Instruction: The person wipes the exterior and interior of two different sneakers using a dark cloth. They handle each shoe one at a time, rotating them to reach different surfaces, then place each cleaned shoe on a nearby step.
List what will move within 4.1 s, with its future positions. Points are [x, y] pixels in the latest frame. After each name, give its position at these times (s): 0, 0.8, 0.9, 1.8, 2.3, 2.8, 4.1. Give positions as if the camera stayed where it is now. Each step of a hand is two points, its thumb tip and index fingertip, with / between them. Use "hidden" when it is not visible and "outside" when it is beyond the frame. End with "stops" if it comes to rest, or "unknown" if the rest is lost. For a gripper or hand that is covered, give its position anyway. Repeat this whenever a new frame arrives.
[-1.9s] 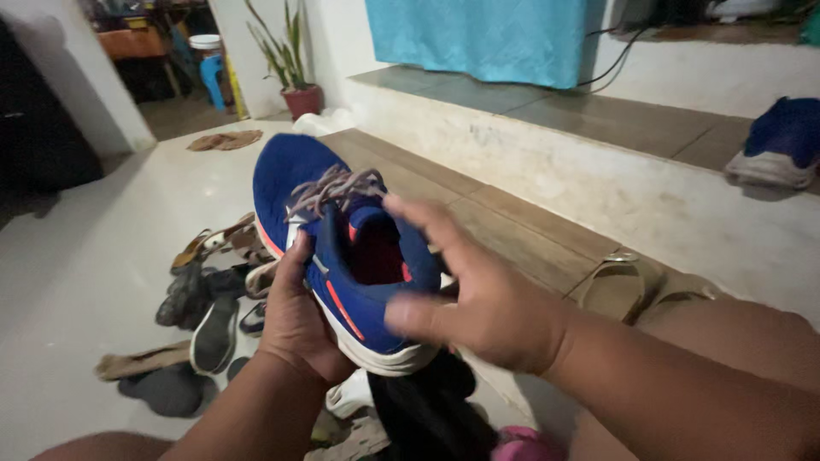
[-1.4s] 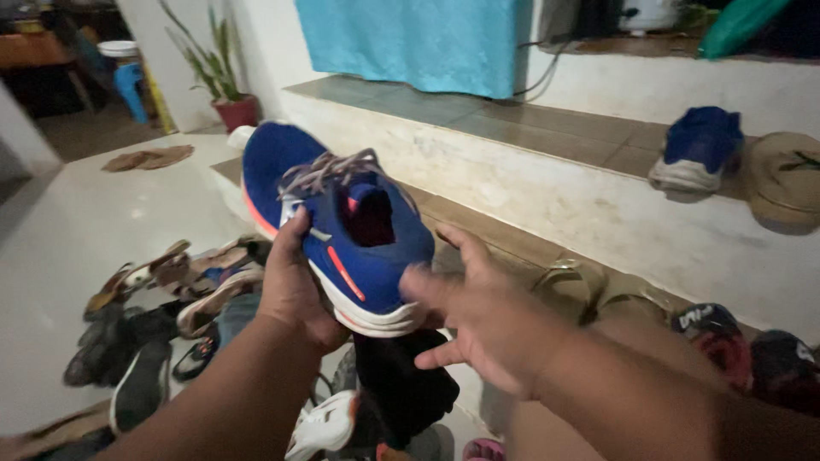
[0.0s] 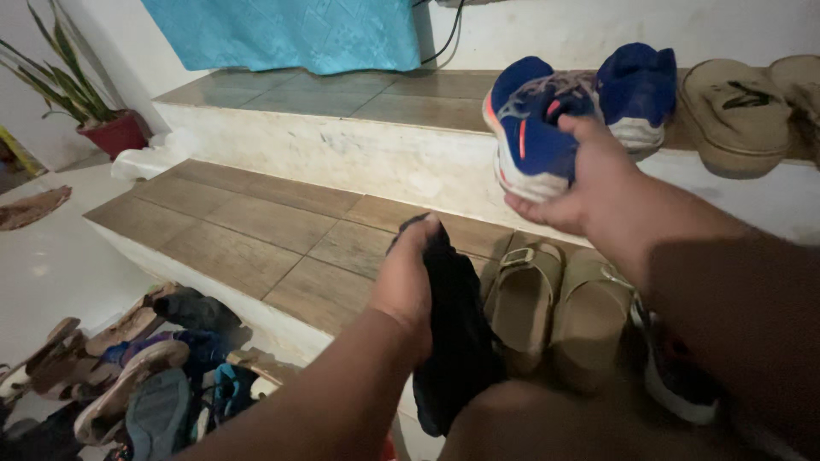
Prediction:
royal blue sneaker with orange accents: [538, 125] [520, 91] [525, 90] [531, 136] stops
black cloth: [451, 327] [428, 359] [426, 360] [388, 371] [276, 449] outside outside
left hand: [430, 218]/[461, 240] [395, 272]/[428, 287] [394, 278]/[427, 292] [344, 283]/[384, 294] [178, 340]/[255, 334] outside outside
right hand: [560, 119]/[551, 141] [515, 75]/[522, 93] [521, 106]/[536, 124] [448, 161]/[473, 174] [290, 260]/[304, 265] outside [182, 408]/[192, 421]

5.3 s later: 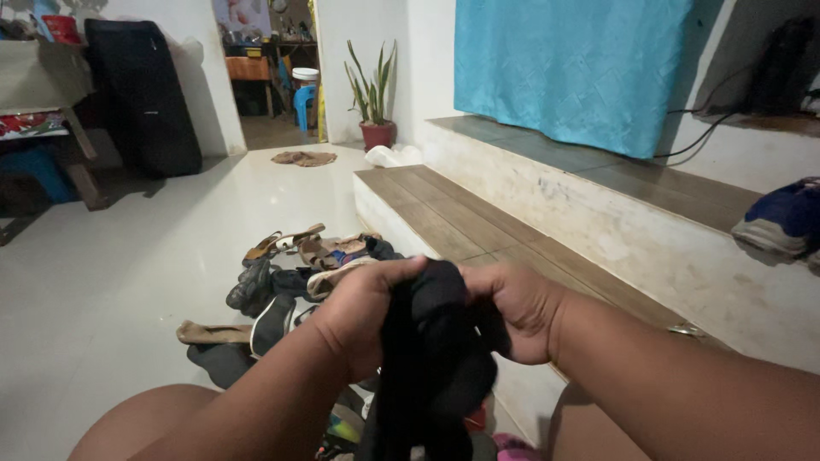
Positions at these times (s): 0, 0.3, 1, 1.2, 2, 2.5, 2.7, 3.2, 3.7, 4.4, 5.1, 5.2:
black cloth: [433, 359] [436, 366] [450, 313] [447, 302] [438, 294] [434, 283] [437, 287] [437, 285] [464, 223] [499, 259] [500, 233] [489, 252]
navy Nike sneaker with light blue trim: [367, 293] [367, 293] [367, 293] [367, 293] [367, 293] [375, 288] [376, 289] [379, 283] [384, 209] [445, 246] [427, 242] [421, 261]
left hand: [422, 259]/[450, 282] [448, 308]/[456, 311] [404, 298]/[397, 304] [391, 293]/[387, 302] [362, 312]/[344, 321] [369, 333]/[338, 315] [370, 335]/[335, 311] [377, 299]/[355, 315] [364, 227]/[383, 227] [421, 231]/[447, 236] [410, 255]/[433, 253] [408, 261]/[430, 268]
right hand: [442, 288]/[415, 288] [453, 338]/[425, 325] [469, 244]/[451, 252] [469, 238]/[452, 248] [450, 262]/[449, 267] [447, 260]/[441, 264] [449, 266]/[444, 271] [448, 256]/[445, 262] [480, 184]/[473, 183] [443, 182]/[467, 159] [460, 132]/[507, 105] [435, 172]/[461, 144]

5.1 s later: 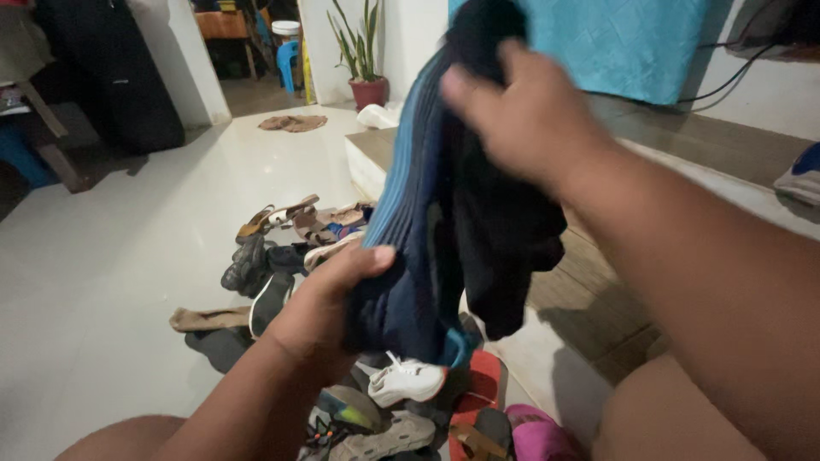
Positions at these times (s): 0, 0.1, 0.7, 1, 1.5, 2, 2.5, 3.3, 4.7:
black cloth: [502, 211] [490, 235] [523, 305] [494, 321] [480, 302] [415, 309] [380, 255] [419, 226] [394, 225]
navy Nike sneaker with light blue trim: [410, 230] [403, 255] [390, 159] [392, 153] [448, 153] [510, 140] [489, 173] [492, 146] [467, 184]
left hand: [388, 249]/[419, 241] [386, 255]/[416, 259] [319, 196]/[394, 176] [335, 178]/[403, 162] [393, 218]/[461, 212] [410, 266]/[412, 252] [363, 186]/[362, 175] [427, 118]/[393, 58] [399, 128]/[381, 52]
right hand: [446, 79]/[505, 42] [415, 137]/[448, 99] [487, 196]/[470, 216] [465, 194]/[438, 211] [470, 166]/[442, 178] [518, 161]/[483, 169] [521, 211]/[508, 178] [472, 200]/[479, 120] [499, 231]/[490, 158]

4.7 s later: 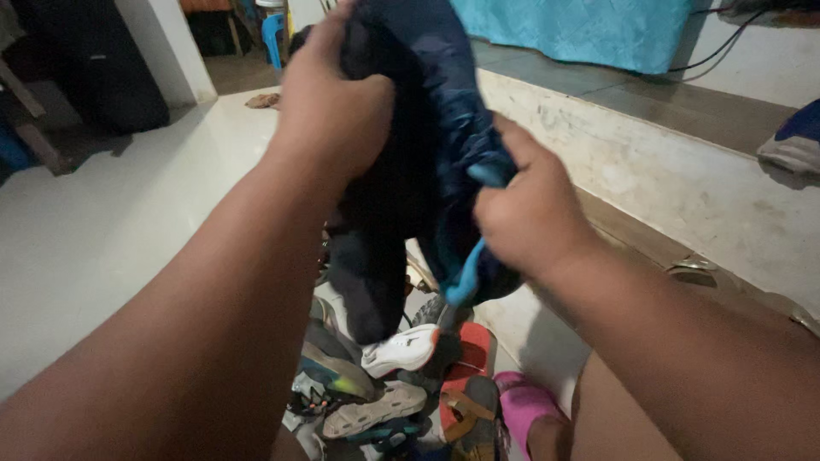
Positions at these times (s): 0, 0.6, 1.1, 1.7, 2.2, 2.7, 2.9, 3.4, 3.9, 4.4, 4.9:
black cloth: [378, 192] [389, 313] [410, 338] [429, 304] [434, 335] [525, 186] [502, 143] [451, 199] [498, 159] [447, 268] [485, 154]
navy Nike sneaker with light blue trim: [451, 147] [508, 143] [462, 161] [396, 130] [439, 150] [390, 165] [381, 171] [370, 171] [382, 165] [369, 167] [372, 181]
left hand: [380, 89]/[359, 7] [403, 214]/[401, 167] [443, 194]/[418, 176] [395, 163]/[408, 177] [409, 160]/[416, 172] [381, 204]/[373, 164] [391, 231]/[378, 165] [358, 217]/[365, 161] [356, 228]/[359, 143] [346, 222]/[358, 167] [325, 232]/[359, 199]
right hand: [484, 196]/[474, 121] [529, 164]/[525, 123] [474, 168]/[476, 142] [500, 155]/[463, 168] [418, 252]/[403, 255] [559, 135]/[523, 136] [537, 56]/[514, 59] [432, 163]/[433, 107] [513, 71]/[519, 49] [420, 204]/[415, 158] [480, 66]/[493, 30]

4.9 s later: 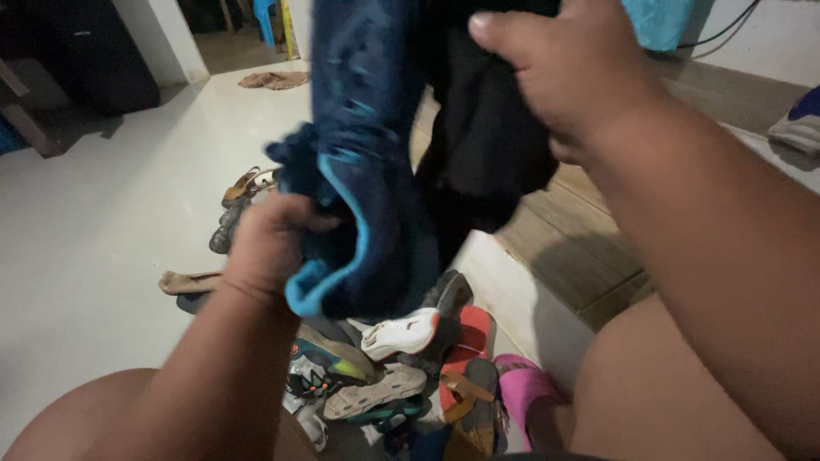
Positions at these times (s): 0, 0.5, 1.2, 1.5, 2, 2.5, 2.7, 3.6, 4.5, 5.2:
black cloth: [487, 128] [446, 280] [478, 336] [468, 336] [499, 293] [495, 281] [479, 280] [386, 222] [388, 222] [385, 192]
navy Nike sneaker with light blue trim: [365, 160] [316, 139] [393, 116] [423, 134] [481, 138] [484, 110] [464, 104] [475, 174] [453, 173] [448, 194]
left hand: [316, 216]/[351, 180] [298, 196]/[324, 168] [372, 185]/[358, 109] [410, 186]/[353, 110] [495, 330]/[471, 261] [498, 337]/[467, 266] [457, 307]/[451, 287] [304, 106]/[339, 123] [399, 123]/[353, 75] [398, 97]/[360, 64]
right hand: [481, 27]/outside [404, 231]/[385, 140] [396, 219]/[408, 241] [445, 212]/[441, 231] [478, 170]/[462, 191] [479, 158]/[461, 168] [474, 150]/[449, 158] [507, 216]/[494, 185] [496, 233]/[479, 205] [489, 236]/[465, 193]

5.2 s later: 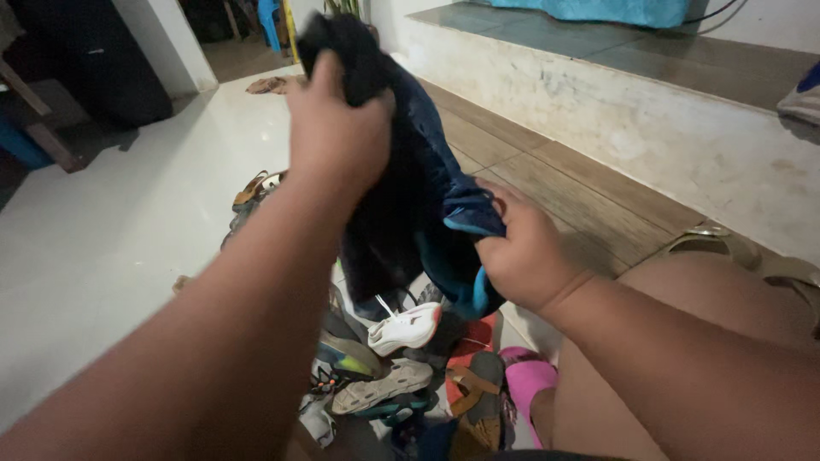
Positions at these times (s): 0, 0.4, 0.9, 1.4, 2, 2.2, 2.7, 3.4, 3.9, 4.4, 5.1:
black cloth: [382, 192] [397, 290] [361, 317] [383, 243] [391, 311] [386, 258] [388, 252] [377, 223] [385, 264] [382, 305] [380, 220]
navy Nike sneaker with light blue trim: [442, 192] [439, 188] [435, 176] [449, 177] [481, 177] [453, 190] [448, 198] [466, 186] [453, 186] [480, 173] [452, 166]
left hand: [390, 99]/[352, 68] [433, 207]/[418, 173] [391, 215]/[382, 176] [400, 172]/[383, 146] [427, 234]/[422, 206] [390, 170]/[382, 149] [386, 182]/[368, 156] [374, 137]/[365, 108] [407, 164]/[393, 154] [425, 196]/[417, 182] [374, 111]/[354, 107]
right hand: [484, 232]/[459, 190] [501, 235]/[476, 192] [492, 227]/[480, 196] [483, 216]/[467, 189] [513, 199]/[489, 197] [500, 215]/[480, 222] [493, 229]/[475, 227] [506, 210]/[484, 210] [500, 216]/[488, 218] [504, 202]/[484, 189] [493, 222]/[475, 181]

